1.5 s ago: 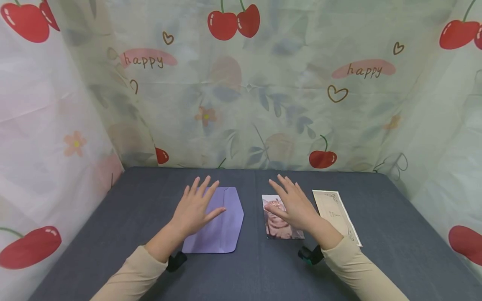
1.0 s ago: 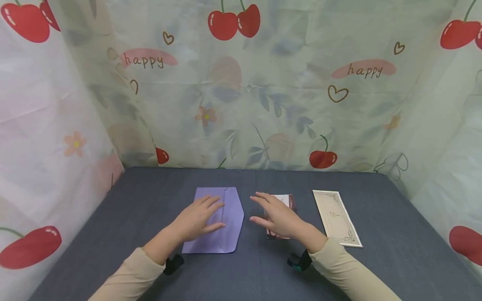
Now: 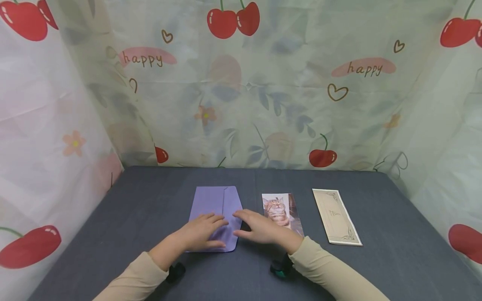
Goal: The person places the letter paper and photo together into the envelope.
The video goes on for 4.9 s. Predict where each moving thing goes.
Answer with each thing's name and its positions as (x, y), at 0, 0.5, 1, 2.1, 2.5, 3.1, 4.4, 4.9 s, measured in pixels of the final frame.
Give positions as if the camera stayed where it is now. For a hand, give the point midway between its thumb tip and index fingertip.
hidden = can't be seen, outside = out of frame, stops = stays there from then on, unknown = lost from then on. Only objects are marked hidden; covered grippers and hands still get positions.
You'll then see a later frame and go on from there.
left hand: (227, 231) (229, 234) (229, 235) (224, 236) (220, 237) stops

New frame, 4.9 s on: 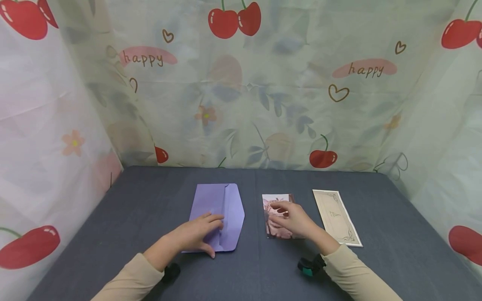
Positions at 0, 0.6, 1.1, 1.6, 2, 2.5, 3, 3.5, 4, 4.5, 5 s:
right hand: (270, 209) (290, 206) (296, 211) (295, 212) (295, 213) (294, 213) (296, 211) (296, 208) (296, 206) (294, 203) (291, 199)

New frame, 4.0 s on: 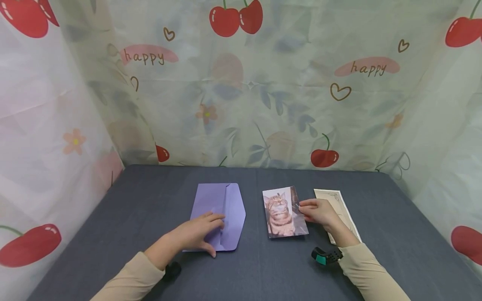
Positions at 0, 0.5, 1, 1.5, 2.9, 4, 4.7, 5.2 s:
cat photo: (285, 212) (283, 209) (279, 207) (275, 207) (260, 209) (251, 213) (248, 214) (245, 214)
right hand: (297, 205) (295, 202) (292, 199) (288, 198) (274, 200) (266, 203) (262, 204) (259, 204)

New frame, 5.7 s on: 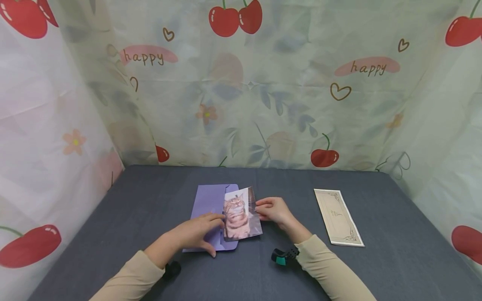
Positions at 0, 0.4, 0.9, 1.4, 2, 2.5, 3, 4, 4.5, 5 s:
cat photo: (240, 214) (237, 214) (234, 214) (232, 214) (230, 214) (229, 213) (227, 213) (225, 212) stops
right hand: (256, 205) (252, 205) (249, 205) (245, 206) (240, 206) (236, 206) (233, 207) (229, 207) stops

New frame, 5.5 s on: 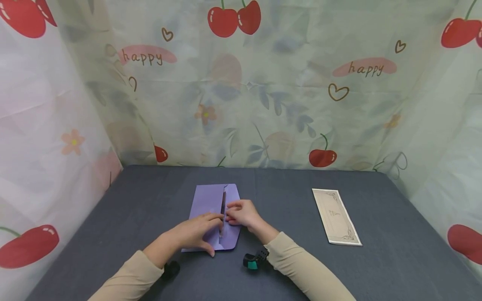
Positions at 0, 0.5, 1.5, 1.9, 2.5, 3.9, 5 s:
folded cream letter paper: (336, 216) (336, 216) (336, 216) (336, 216) (336, 216) (335, 215) (328, 209)
right hand: (227, 207) (238, 207) (286, 197) (311, 195) (336, 201) (340, 210) (334, 199)

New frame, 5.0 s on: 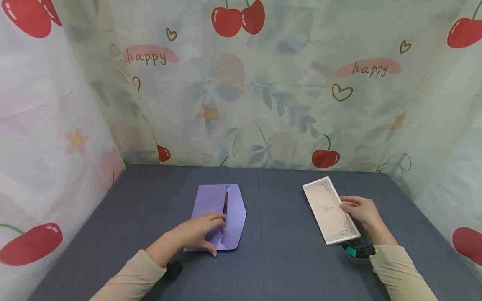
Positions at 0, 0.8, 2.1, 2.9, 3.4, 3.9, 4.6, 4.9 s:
folded cream letter paper: (331, 210) (323, 207) (304, 206) (293, 208) (287, 209) (280, 210) (271, 211) (267, 212)
right hand: (337, 200) (330, 195) (310, 193) (300, 195) (293, 197) (288, 198) (278, 199) (275, 199)

